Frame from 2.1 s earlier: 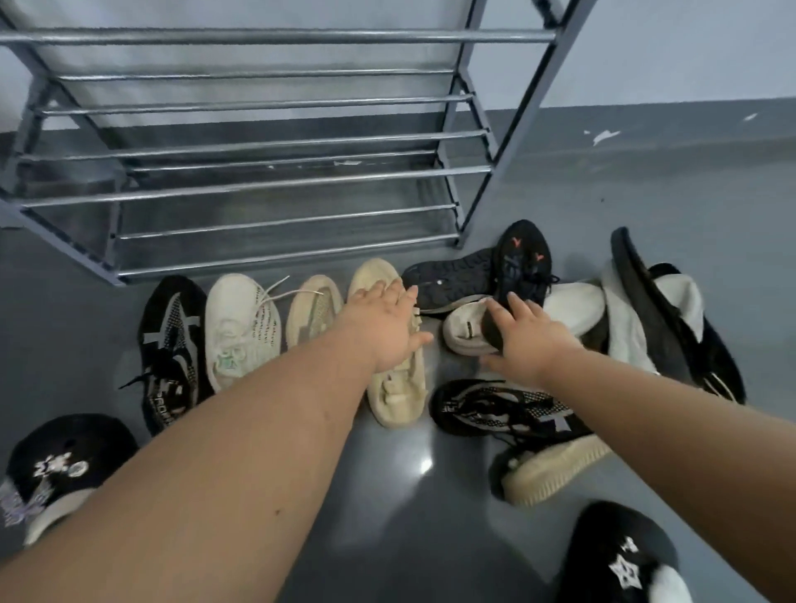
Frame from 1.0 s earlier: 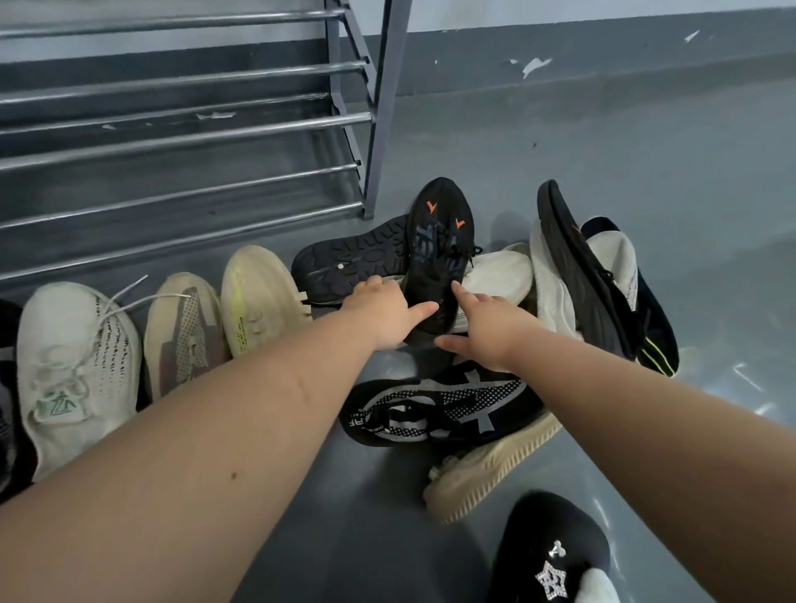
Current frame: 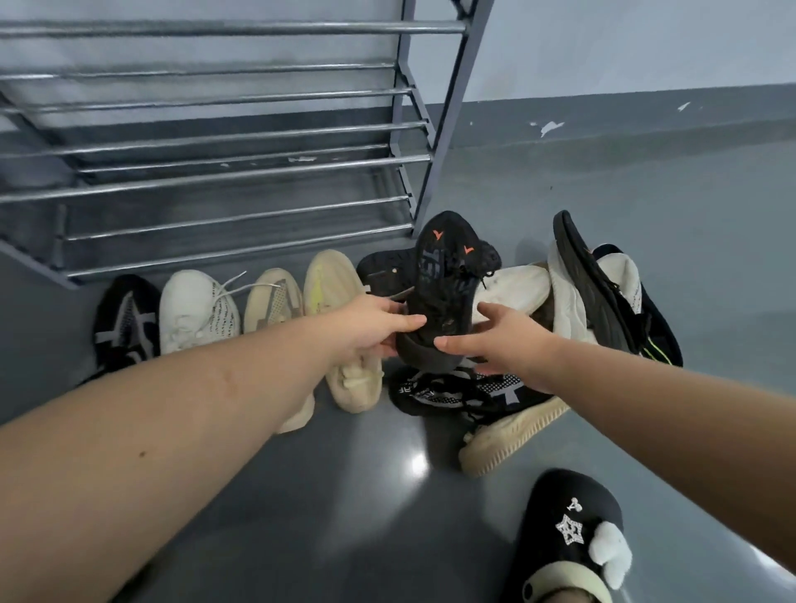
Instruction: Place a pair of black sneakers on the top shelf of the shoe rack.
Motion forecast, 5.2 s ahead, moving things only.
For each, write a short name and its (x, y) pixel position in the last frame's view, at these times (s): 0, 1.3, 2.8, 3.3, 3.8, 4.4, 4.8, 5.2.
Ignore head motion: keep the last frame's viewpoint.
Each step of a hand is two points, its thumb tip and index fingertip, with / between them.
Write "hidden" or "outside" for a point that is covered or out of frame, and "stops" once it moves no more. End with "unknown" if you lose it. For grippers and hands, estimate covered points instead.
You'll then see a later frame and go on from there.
black sneaker with orange marks: (442, 291) (358, 536) (352, 539) stops
black sneaker with gray mesh pattern: (466, 392) (466, 392) (481, 386) (463, 368) (295, 362) (194, 342) (196, 355) (200, 350)
black sneaker with gray mesh pattern: (126, 326) (126, 326) (126, 326) (126, 326) (126, 326) (126, 326) (143, 351) (152, 354)
left hand: (423, 323)/(425, 324) (333, 568)/(316, 513) (459, 377)/(430, 350) (425, 392)/(411, 365) (266, 399)/(265, 401) (154, 337)/(181, 360) (129, 387)/(102, 420) (145, 382)/(147, 415)
right hand: (436, 344)/(454, 311) outside/(393, 524) (534, 357)/(568, 350) (515, 307)/(522, 309) (296, 345)/(337, 349) (154, 384)/(183, 361) (178, 391)/(202, 378) (179, 380)/(207, 371)

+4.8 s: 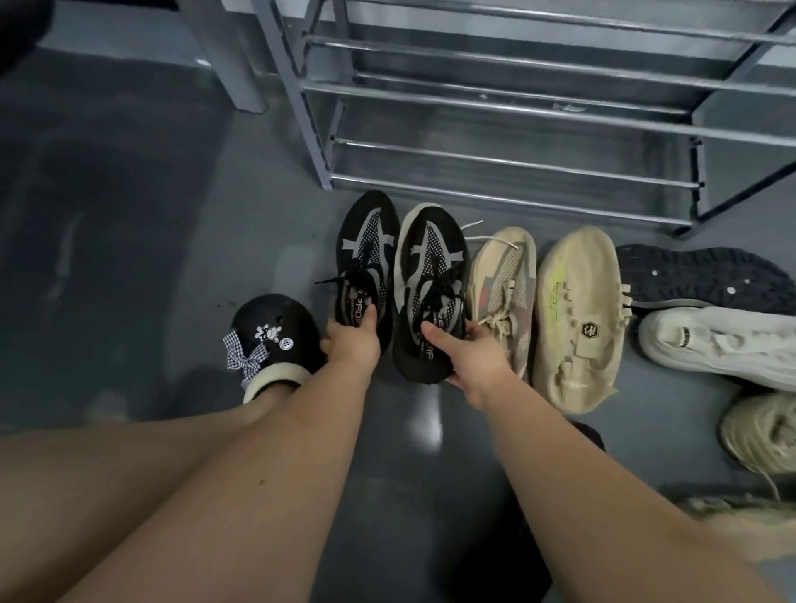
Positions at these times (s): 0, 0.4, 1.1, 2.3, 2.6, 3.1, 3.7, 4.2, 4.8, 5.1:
black sneaker with gray mesh pattern: (429, 293) (435, 290) (508, 304) hidden hidden hidden hidden hidden hidden hidden
black sneaker with gray mesh pattern: (366, 267) (370, 273) (396, 264) hidden hidden hidden hidden hidden hidden hidden
left hand: (367, 302)/(329, 320) (380, 302)/(361, 329) (408, 286)/(395, 297) unknown
right hand: (421, 327)/(436, 320) (430, 318)/(440, 315) (502, 321)/(504, 313) unknown

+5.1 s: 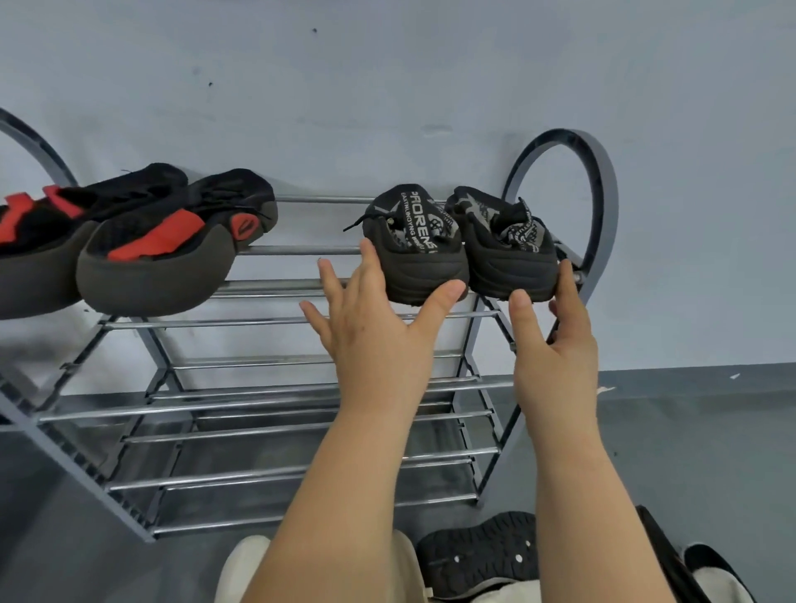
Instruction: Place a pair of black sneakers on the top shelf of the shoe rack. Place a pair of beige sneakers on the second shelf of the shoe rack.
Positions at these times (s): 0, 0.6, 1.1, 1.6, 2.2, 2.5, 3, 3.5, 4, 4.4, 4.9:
beige sneaker with yellow streak: (407, 569) (407, 569) (407, 569) (407, 569) (407, 569) (407, 569) (407, 569) (407, 569) (407, 569) (407, 569) outside
left hand: (457, 277)/(363, 230) (449, 282)/(356, 229) (467, 491)/(400, 373) outside outside outside outside outside outside outside outside
right hand: (521, 289)/(565, 251) (520, 284)/(568, 250) (465, 485)/(549, 385) outside outside outside outside outside outside outside outside

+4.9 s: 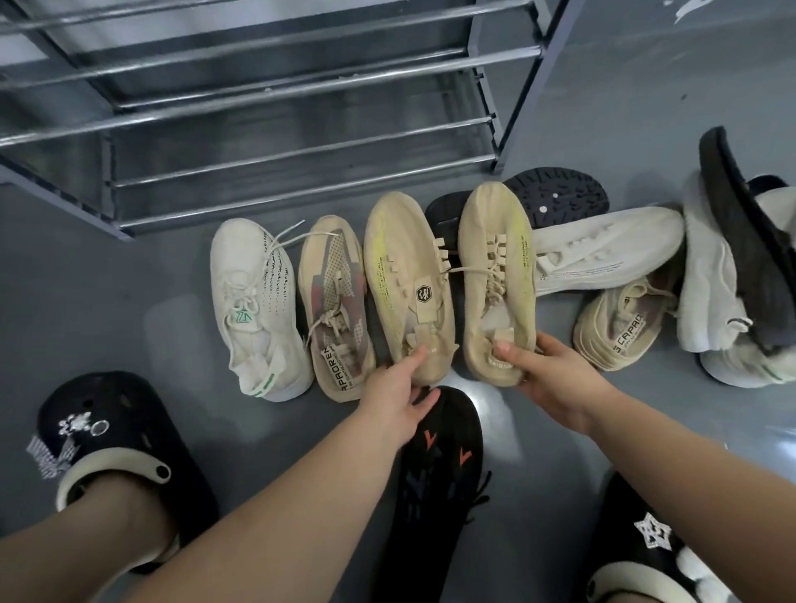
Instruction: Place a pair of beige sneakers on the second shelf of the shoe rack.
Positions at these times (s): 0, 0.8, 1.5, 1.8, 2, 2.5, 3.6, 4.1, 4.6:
beige sneaker with yellow streak: (498, 282) (547, 236) hidden hidden hidden outside outside outside outside
beige sneaker with yellow streak: (409, 286) (420, 224) hidden hidden hidden outside hidden hidden outside
left hand: (430, 349)/(419, 355) (442, 297)/(429, 287) unknown
right hand: (499, 349)/(495, 334) (570, 307)/(536, 288) unknown

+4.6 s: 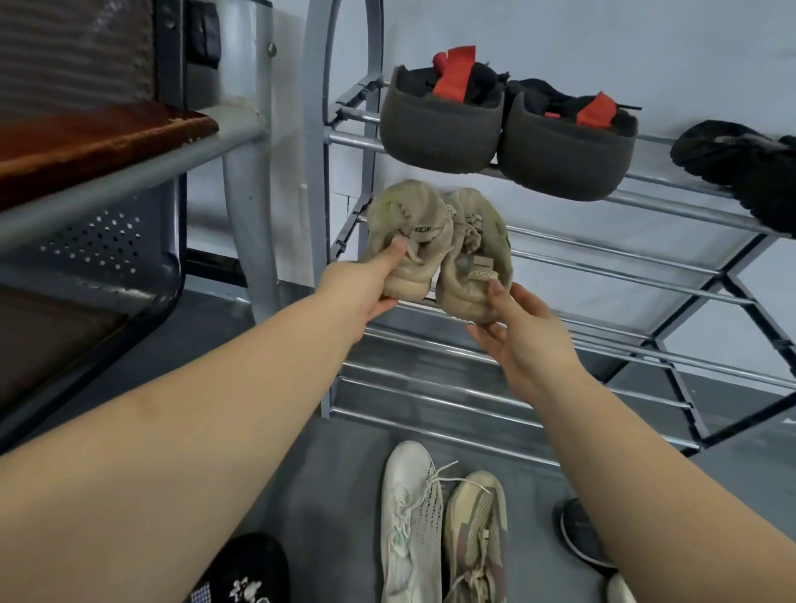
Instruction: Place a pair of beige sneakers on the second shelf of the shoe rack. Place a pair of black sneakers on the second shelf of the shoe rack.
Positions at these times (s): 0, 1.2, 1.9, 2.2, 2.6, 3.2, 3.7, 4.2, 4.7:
beige sneaker with yellow streak: (474, 255) (448, 256) stops
beige sneaker with yellow streak: (408, 239) (379, 243) stops
left hand: (407, 236)/(391, 258) outside outside outside outside outside outside outside outside
right hand: (488, 281)/(492, 284) outside outside outside outside outside outside outside outside

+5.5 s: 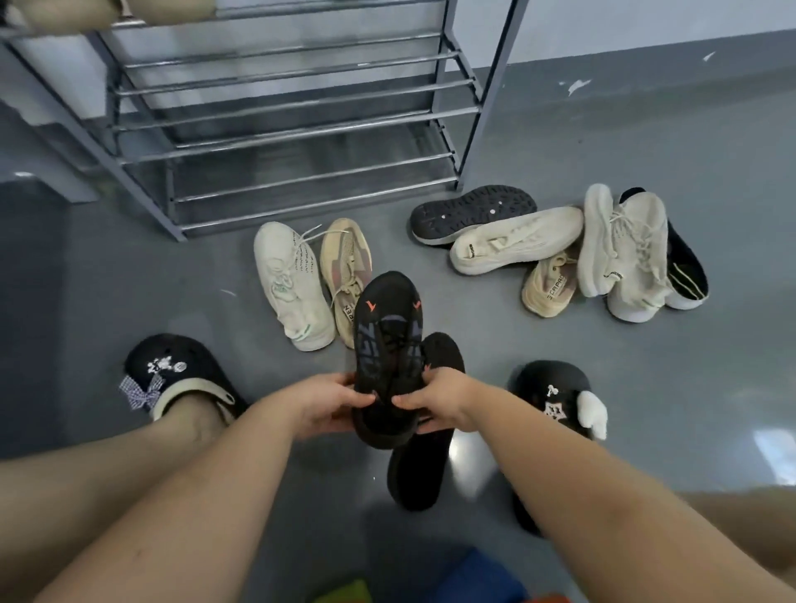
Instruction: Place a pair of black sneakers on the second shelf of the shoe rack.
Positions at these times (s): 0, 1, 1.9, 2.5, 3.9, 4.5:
black sneaker with orange marks: (425, 441) (427, 414) (454, 325) (459, 60) outside outside
black sneaker with orange marks: (388, 358) (374, 394) (384, 328) (329, 27) outside outside
left hand: (375, 402)/(384, 383) (354, 456)/(345, 428) (376, 368)/(383, 358) (307, 75)/(326, 75) outside/(325, 4) outside
right hand: (391, 405)/(392, 394) (401, 463)/(412, 467) (468, 362)/(463, 357) (481, 36)/(455, 88) outside/(422, 13) outside

